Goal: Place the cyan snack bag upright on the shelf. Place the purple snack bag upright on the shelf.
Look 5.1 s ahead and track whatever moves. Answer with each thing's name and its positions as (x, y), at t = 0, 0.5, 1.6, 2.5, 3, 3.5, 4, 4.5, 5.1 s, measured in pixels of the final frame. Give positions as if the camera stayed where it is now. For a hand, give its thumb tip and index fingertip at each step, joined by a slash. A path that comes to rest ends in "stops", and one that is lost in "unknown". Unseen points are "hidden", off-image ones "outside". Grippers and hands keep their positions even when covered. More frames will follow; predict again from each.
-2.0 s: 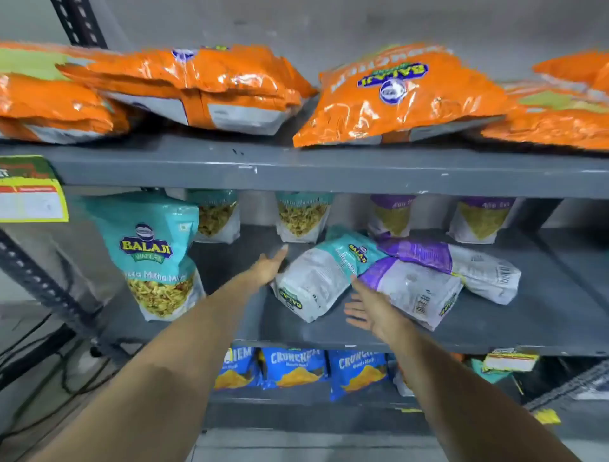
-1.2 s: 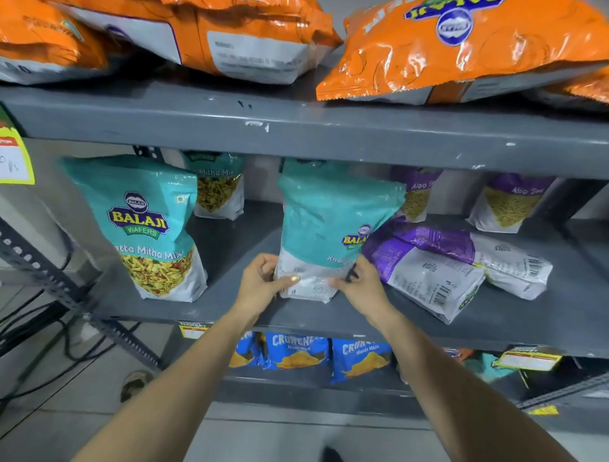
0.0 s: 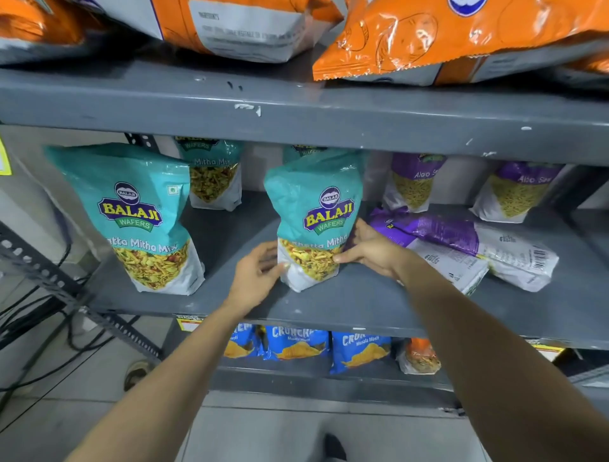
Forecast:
cyan Balaji snack bag: (316, 217) (313, 222) (299, 224) stops
purple Aloo Sev snack bag: (442, 260) (442, 260) (425, 261) (454, 251) (449, 227) (448, 237) (434, 231) (442, 227) (447, 224)
purple Aloo Sev snack bag: (483, 246) (483, 246) (483, 246) (483, 246) (483, 246) (483, 246) (483, 246) (483, 246) (464, 258)
left hand: (288, 269)/(282, 248) (303, 232)/(291, 207) (394, 262)/(388, 282) (437, 282)/(427, 265) (406, 233)/(403, 229) (444, 312)/(418, 255) (412, 280)/(402, 243) (427, 236)/(412, 215) (468, 278)/(476, 293)
right hand: (336, 263)/(334, 222) (322, 235)/(319, 212) (449, 252)/(456, 260) (468, 289)/(451, 268) (444, 270)/(450, 247) (458, 260)/(454, 251) (450, 264)/(446, 231) (450, 240)/(447, 219) (505, 249)/(502, 249)

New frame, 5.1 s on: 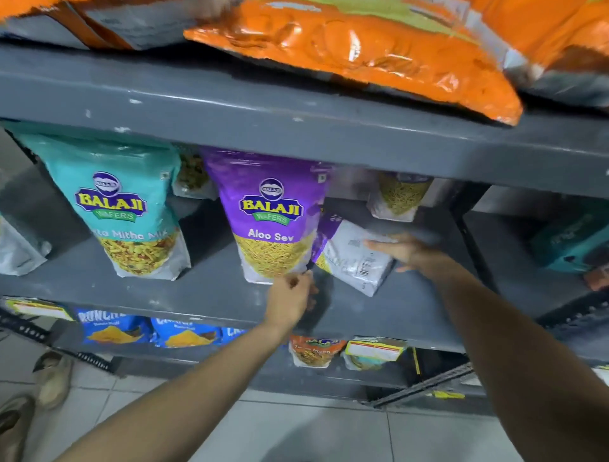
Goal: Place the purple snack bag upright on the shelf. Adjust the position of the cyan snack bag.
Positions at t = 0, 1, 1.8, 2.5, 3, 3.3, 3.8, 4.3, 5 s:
purple Aloo Sev snack bag: (352, 253) (413, 237) (413, 235) (430, 251) (437, 234) (444, 235) (436, 236) (457, 254) (464, 259)
left hand: (309, 273)/(313, 288) (392, 241)/(386, 225) (382, 300)/(371, 280) (413, 318)/(412, 276) (417, 251)/(403, 225) (424, 213)/(421, 200) (405, 292)/(386, 252) (418, 307)/(398, 267) (347, 308)/(339, 281)
right hand: (361, 246)/(370, 246) (411, 275)/(412, 245) (469, 243)/(430, 250) (415, 291)/(420, 248) (444, 242)/(439, 225) (475, 218)/(468, 203) (421, 292)/(432, 265) (443, 307)/(448, 282) (435, 319)/(442, 320)

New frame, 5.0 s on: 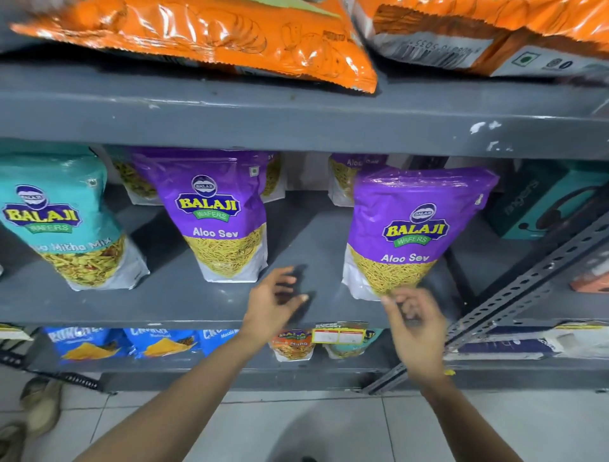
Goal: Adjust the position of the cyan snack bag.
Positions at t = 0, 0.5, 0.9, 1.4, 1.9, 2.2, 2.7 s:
purple Aloo Sev snack bag: (212, 213) (213, 214) (219, 233) (217, 230) stops
left hand: (308, 297)/(297, 271) (222, 255)/(211, 235) (222, 279)/(212, 256) (222, 271)/(210, 250) (214, 281)/(198, 252) (99, 299)/(65, 296) (61, 266)/(65, 250)
right hand: (386, 297)/(394, 297) (233, 274)/(254, 251) (242, 298)/(259, 273) (245, 296)/(257, 274) (242, 293)/(265, 265) (160, 292)/(160, 285) (106, 287)/(133, 262)

